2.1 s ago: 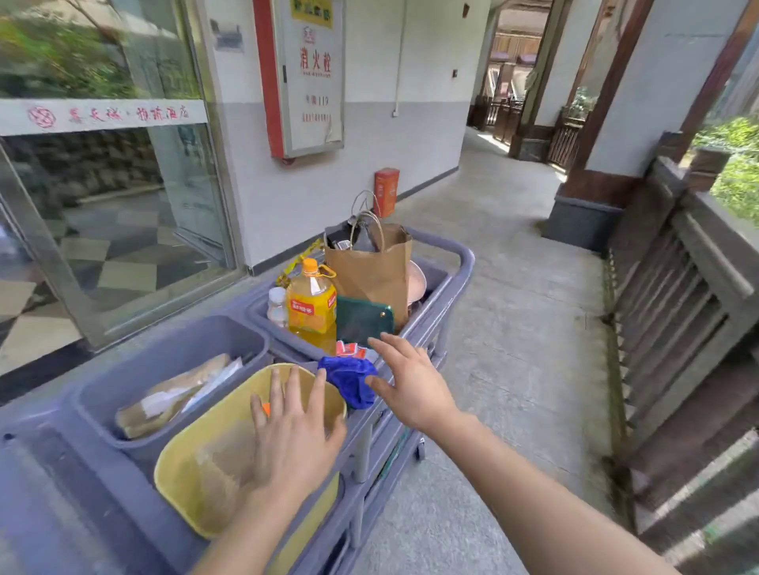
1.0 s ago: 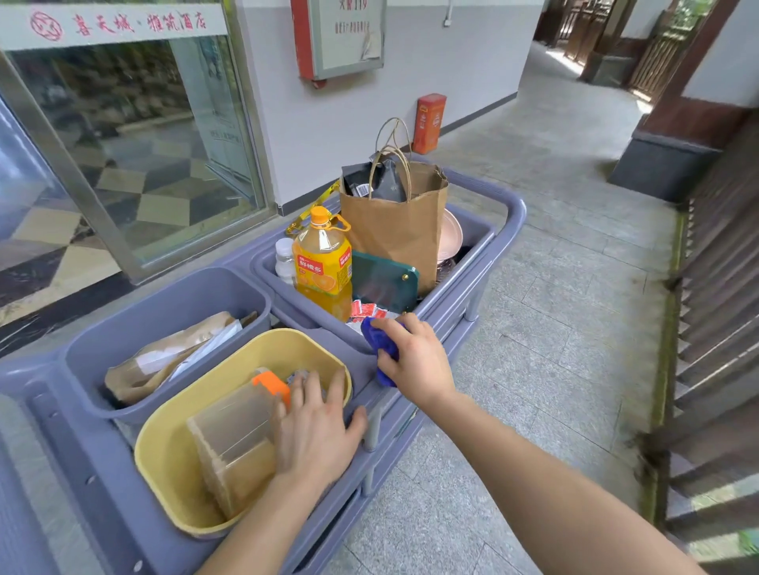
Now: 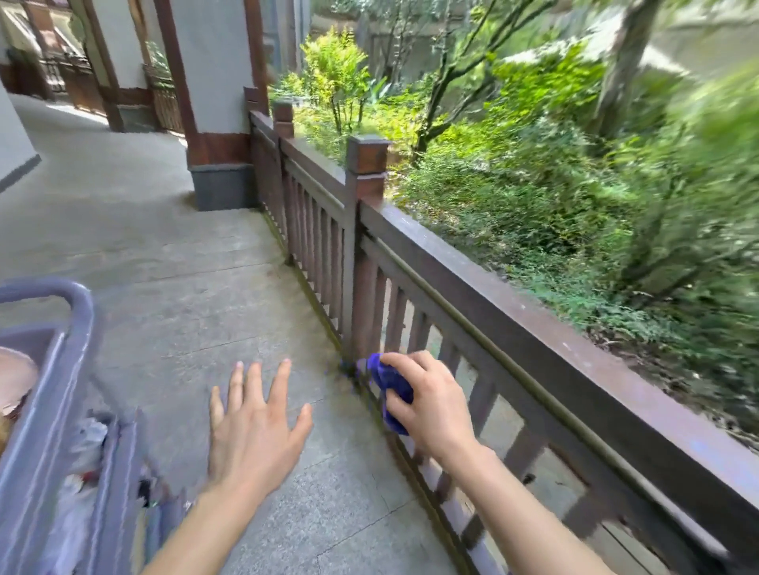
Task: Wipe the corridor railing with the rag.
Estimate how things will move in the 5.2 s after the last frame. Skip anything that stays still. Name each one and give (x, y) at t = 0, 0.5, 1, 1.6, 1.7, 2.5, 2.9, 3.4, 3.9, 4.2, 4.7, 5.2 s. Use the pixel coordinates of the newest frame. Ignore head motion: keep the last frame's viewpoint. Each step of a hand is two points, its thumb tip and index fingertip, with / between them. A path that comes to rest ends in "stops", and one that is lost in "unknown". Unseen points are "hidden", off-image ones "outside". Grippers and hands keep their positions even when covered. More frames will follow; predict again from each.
blue rag: (390, 388) (625, 406) (717, 444) (726, 446) (662, 406) (573, 348) (581, 346) (565, 335) (547, 322) (525, 313) (533, 299) (496, 293)
left hand: (306, 407)/(283, 366) (494, 363)/(480, 333) (554, 335)/(552, 316) (548, 340)/(547, 327) (548, 340)/(547, 327) (548, 340)/(547, 326) (546, 341)/(548, 325) (481, 284)/(480, 280) stops
right hand: (393, 395)/(384, 359) (625, 411)/(628, 374) (709, 446)/(740, 423) (715, 434)/(738, 424) (644, 399)/(660, 389) (563, 350)/(569, 342) (574, 349)/(576, 340) (557, 330)/(562, 325) (541, 324)/(545, 314) (520, 319)/(524, 308) (526, 299)/(532, 290) (490, 298)/(492, 289)

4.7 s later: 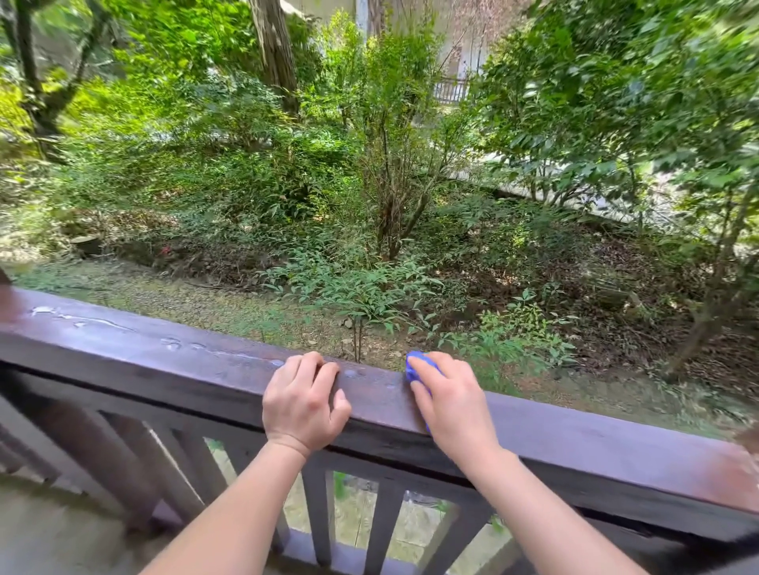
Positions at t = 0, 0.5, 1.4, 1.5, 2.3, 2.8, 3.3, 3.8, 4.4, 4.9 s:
blue rag: (420, 372) (374, 397) (351, 364) (336, 368) (332, 367) (273, 360) (278, 346) (214, 358) (190, 354) (194, 327)
left hand: (336, 388)/(330, 374) (337, 390)/(330, 376) (337, 385)/(329, 378) (325, 388)/(320, 382) (169, 348)/(169, 337) (165, 345)/(168, 336) (166, 345)/(169, 336) (166, 345)/(169, 336) (167, 346)/(166, 335) (164, 343)/(160, 338)
right hand: (418, 382)/(414, 362) (378, 418)/(368, 398) (351, 379)/(344, 354) (344, 394)/(332, 368) (332, 376)/(327, 351) (273, 377)/(270, 356) (279, 351)/(277, 332) (220, 371)/(212, 355) (194, 368)/(186, 349) (191, 342)/(189, 322)

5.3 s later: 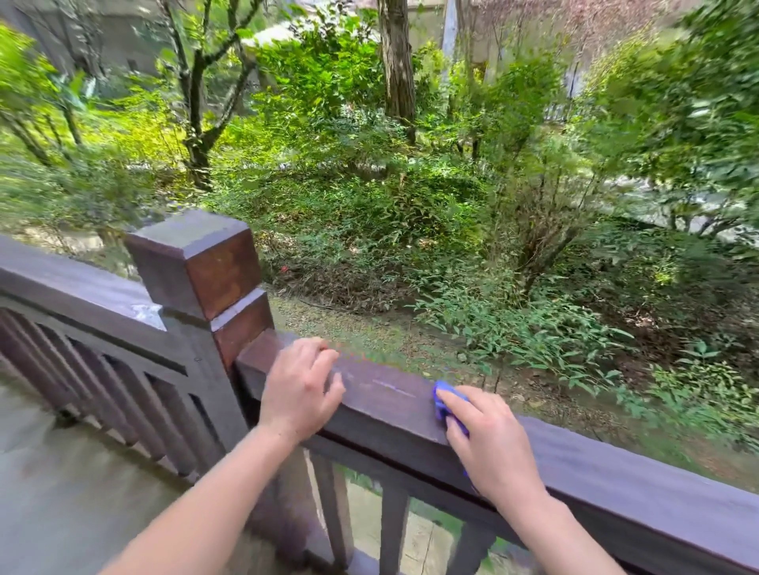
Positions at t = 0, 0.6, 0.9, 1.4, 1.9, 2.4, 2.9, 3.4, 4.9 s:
blue rag: (448, 404) (421, 408) (418, 389) (450, 404) (428, 397) (375, 393) (371, 366) (353, 361) (282, 362)
left hand: (332, 374)/(329, 362) (294, 369)/(293, 356) (293, 369)/(292, 357) (292, 365)/(292, 356) (292, 365)/(293, 355) (292, 365)/(292, 354) (293, 366)/(292, 354) (275, 341)/(272, 330) (211, 255)/(224, 239)
right hand: (452, 429)/(441, 400) (427, 425)/(418, 401) (419, 404)/(417, 383) (448, 392)/(451, 379) (416, 376)/(437, 373) (366, 409)/(371, 387) (362, 372)/(368, 353) (349, 368)/(357, 349) (280, 377)/(280, 354)

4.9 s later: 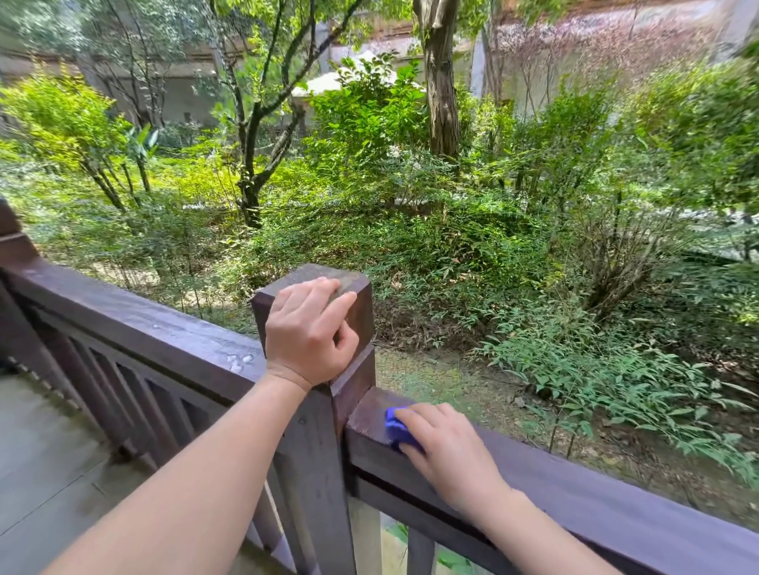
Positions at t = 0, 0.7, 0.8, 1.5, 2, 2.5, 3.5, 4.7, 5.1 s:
blue rag: (402, 430) (403, 417) (418, 419) (384, 429) (413, 464) (222, 446) (260, 365) (254, 357) (251, 354)
left hand: (339, 313)/(350, 296) (339, 312)/(349, 295) (339, 312)/(350, 295) (337, 315)/(350, 297) (322, 338)/(336, 309) (147, 420)/(172, 384) (198, 341)/(212, 331) stops
right hand: (403, 449)/(398, 421) (393, 401)/(388, 381) (411, 388)/(407, 376) (384, 437)/(378, 428) (405, 458)/(405, 446) (216, 432)/(212, 413) (253, 364)/(269, 348) (254, 349)/(263, 341) (253, 338)/(260, 340)

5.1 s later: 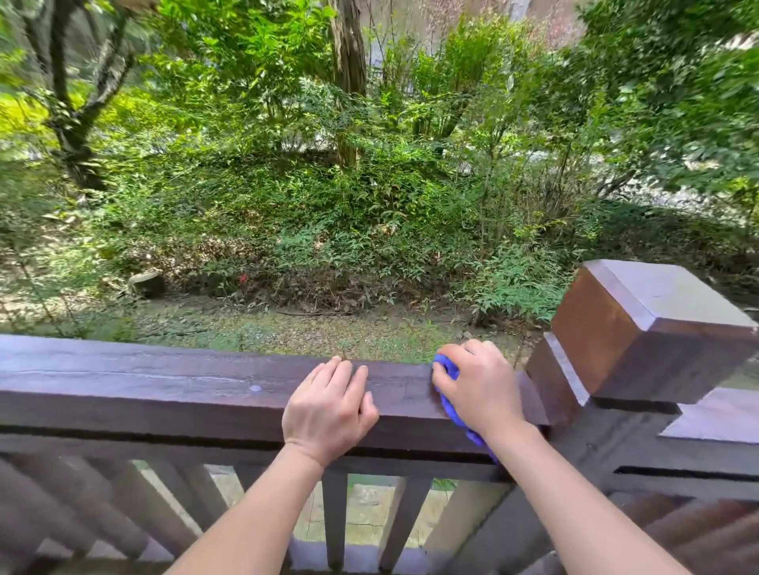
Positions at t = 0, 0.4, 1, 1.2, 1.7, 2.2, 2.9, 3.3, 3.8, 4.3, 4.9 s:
blue rag: (451, 385) (445, 390) (340, 384) (301, 379) (303, 371) (275, 374) (235, 367) (184, 370) (138, 373) (99, 367) (58, 363)
left hand: (362, 387)/(360, 370) (365, 387)/(362, 373) (149, 365)/(153, 359) (149, 371)/(153, 363) (148, 370)/(153, 363) (150, 369)/(155, 360) (149, 371)/(150, 366) (140, 371)/(146, 367) (65, 365)/(69, 355) (66, 370)/(66, 359) outside
right hand: (444, 365)/(449, 363) (440, 370)/(442, 363) (335, 370)/(334, 360) (298, 373)/(303, 367) (293, 369)/(297, 353) (263, 371)/(267, 366) (224, 353)/(230, 349) (175, 372)/(176, 366) (126, 377)/(127, 369) (87, 376)/(88, 370) (44, 366)/(45, 359)

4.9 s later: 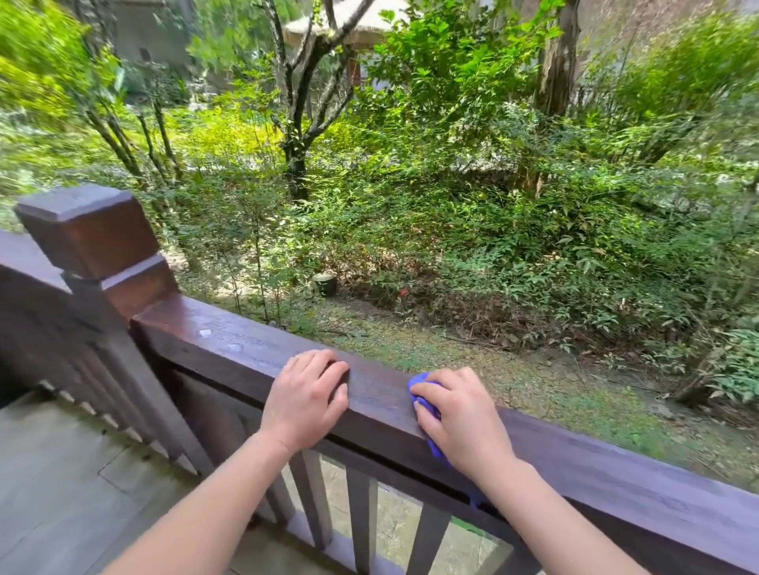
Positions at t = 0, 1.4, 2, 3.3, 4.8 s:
blue rag: (426, 403) (367, 382) (311, 362) (267, 344) (211, 321)
left hand: (342, 383)/(341, 371) (336, 374)/(337, 366) (197, 314)/(206, 309) (184, 308)/(200, 308) (184, 314)/(199, 308)
right hand: (417, 404)/(413, 396) (360, 369)/(366, 364) (305, 350)/(306, 345) (257, 352)/(261, 347) (202, 323)/(205, 323)

